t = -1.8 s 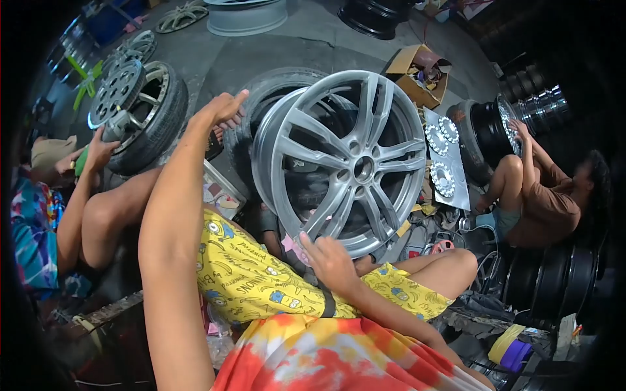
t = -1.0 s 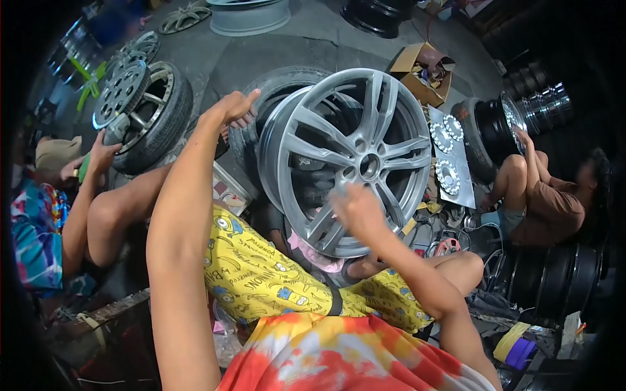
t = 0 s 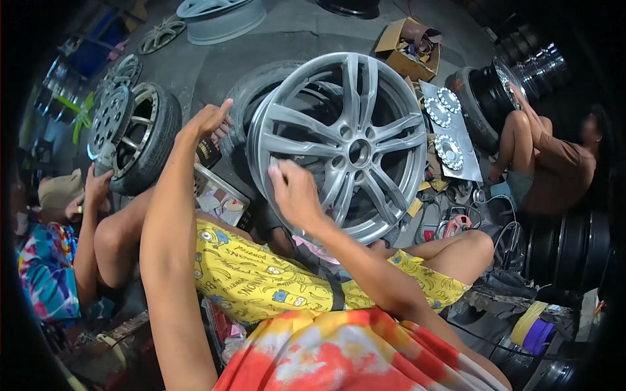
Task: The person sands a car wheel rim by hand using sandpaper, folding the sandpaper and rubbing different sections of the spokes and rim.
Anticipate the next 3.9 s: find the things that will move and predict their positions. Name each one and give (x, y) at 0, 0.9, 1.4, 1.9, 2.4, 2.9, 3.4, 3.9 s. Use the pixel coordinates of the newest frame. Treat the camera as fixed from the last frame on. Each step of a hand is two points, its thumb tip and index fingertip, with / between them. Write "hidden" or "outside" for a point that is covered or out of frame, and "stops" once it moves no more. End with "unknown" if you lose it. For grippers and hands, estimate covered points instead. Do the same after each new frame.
small folded gray sandpaper piece: (276, 165) (287, 169) (272, 185) (294, 218) (308, 224) (257, 184) (266, 199) (267, 199)
right hand: (275, 165)/(277, 171) (293, 176)/(289, 185) (281, 202)/(275, 174) (301, 234)/(295, 214) (314, 227)/(315, 228) (274, 186)/(258, 169) (285, 206)/(265, 201) (286, 206)/(269, 202)

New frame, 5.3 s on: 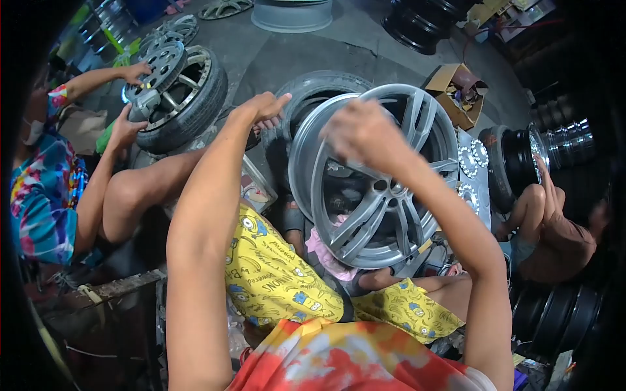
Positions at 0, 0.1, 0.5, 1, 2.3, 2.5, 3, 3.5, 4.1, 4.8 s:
small folded gray sandpaper piece: (327, 135) (369, 91) (396, 85) (378, 89) (446, 112) (457, 183) (375, 271) (380, 254) (364, 237) (361, 239)
left hand: (291, 91)/(277, 117) (292, 90)/(279, 116) (288, 91)/(274, 116) (290, 94)/(277, 117) (303, 86)/(289, 112) (299, 87)/(285, 111) (333, 75)/(316, 100) (348, 95)/(319, 111) (356, 109)/(326, 115) (356, 84)/(327, 100)
right hand: (338, 142)/(338, 133) (367, 99)/(368, 92) (394, 92)/(393, 81) (378, 100)/(377, 86) (446, 111)/(446, 109) (457, 180)/(456, 179) (387, 264)/(387, 265) (373, 263)/(377, 263) (364, 250)/(364, 233) (362, 255)/(362, 236)

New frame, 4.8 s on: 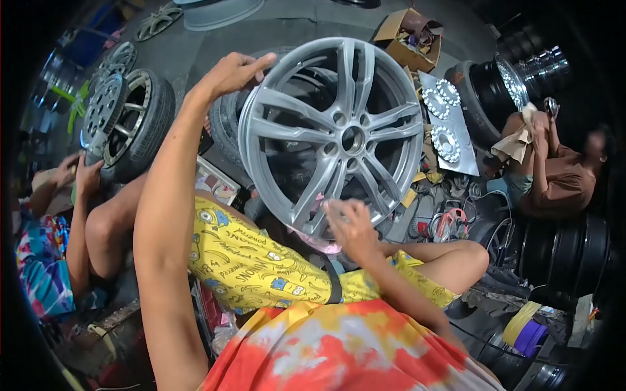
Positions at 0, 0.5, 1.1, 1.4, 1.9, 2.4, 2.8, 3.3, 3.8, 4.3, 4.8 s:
small folded gray sandpaper piece: (330, 207) (327, 198) (326, 202) (328, 206) (349, 212) (344, 220) (354, 225) (321, 237) (311, 237) (319, 238) (333, 203)
left hand: (275, 54)/(254, 80) (266, 58)/(253, 87) (255, 59)/(245, 89) (266, 56)/(251, 86) (261, 55)/(249, 86) (261, 58)/(248, 89) stops
right hand: (336, 224)/(330, 204) (335, 219)/(329, 208) (342, 227)/(329, 212) (338, 226)/(331, 212) (354, 208)/(349, 210) (344, 222)/(346, 222) (347, 226)/(354, 225) (327, 244)/(323, 232) (324, 245)/(315, 234) (322, 243)/(320, 232) (332, 208)/(333, 198)

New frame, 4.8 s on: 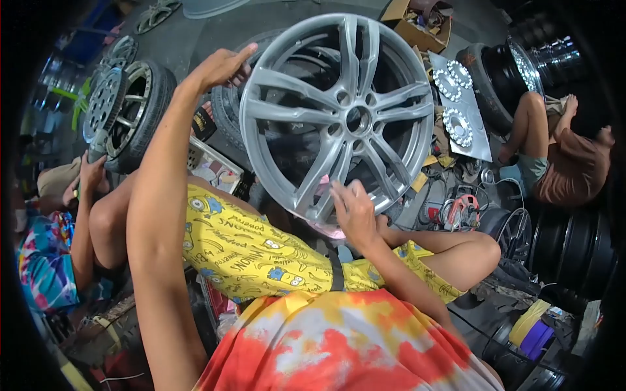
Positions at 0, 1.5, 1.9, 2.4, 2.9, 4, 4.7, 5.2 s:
small folded gray sandpaper piece: (336, 187) (339, 186) (336, 199) (316, 209) (316, 216) (311, 213) (317, 183) (316, 191)
right hand: (335, 192)/(336, 182) (338, 192)/(339, 184) (336, 218)/(335, 194) (319, 218)/(318, 213) (324, 224)/(316, 214) (327, 228)/(309, 208) (325, 204)/(316, 178) (318, 211)/(312, 188)

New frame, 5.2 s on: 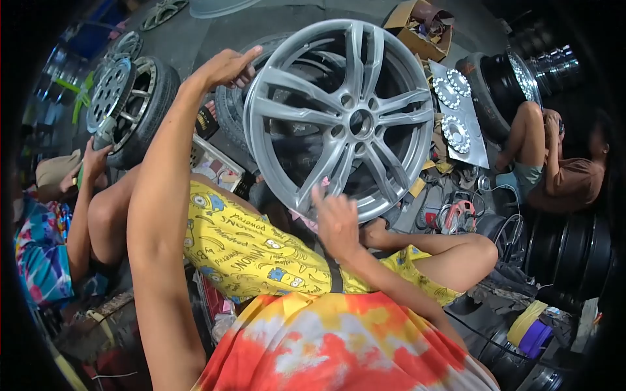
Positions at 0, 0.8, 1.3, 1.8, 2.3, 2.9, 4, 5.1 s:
small folded gray sandpaper piece: (318, 192) (326, 183) (340, 152) (350, 153) (409, 157) (338, 121) (308, 113) (415, 148)
left hand: (264, 45)/(250, 75) (266, 43)/(254, 74) (259, 45)/(247, 76) (265, 48)/(252, 77) (278, 45)/(258, 78) (285, 42)/(265, 59) (296, 30)/(285, 47) (297, 27)/(284, 31)
right hand: (319, 211)/(314, 189) (325, 200)/(324, 177) (346, 170)/(340, 149) (351, 170)/(349, 150) (410, 157)/(406, 154) (340, 126)/(338, 116) (313, 122)/(310, 114) (411, 144)/(417, 146)

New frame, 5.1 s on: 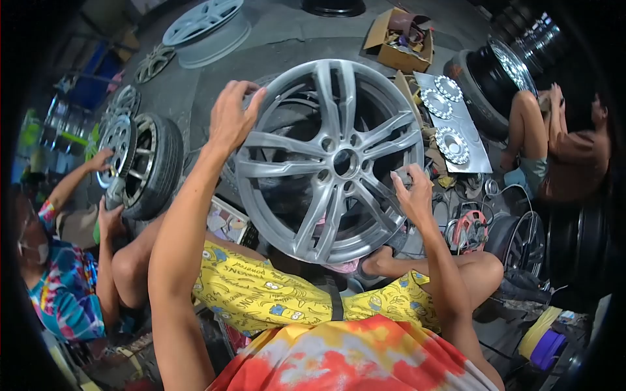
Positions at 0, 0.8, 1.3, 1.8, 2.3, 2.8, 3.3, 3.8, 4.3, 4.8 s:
silver five double-spoke alloy wheel rim: (338, 161) (364, 161) (341, 160) (343, 149) (348, 140) stops
small folded gray sandpaper piece: (401, 176) (404, 181) (390, 180) (373, 188) (360, 185) (351, 210) (346, 227) (349, 233) (343, 223) (345, 227)
left hand: (262, 86)/(254, 90) (353, 137)/(327, 148) (258, 184)/(252, 201) (273, 93)/(262, 105) (300, 65)/(285, 74) (300, 63)/(284, 72) stops
right hand: (396, 173)/(402, 173) (401, 182)/(409, 184) (390, 173)/(392, 177) (374, 183)/(370, 193) (364, 196)/(360, 186) (364, 219)/(350, 208) (351, 234)/(346, 221) (353, 245)/(349, 229) (350, 236)/(345, 219) (351, 238)/(347, 230)

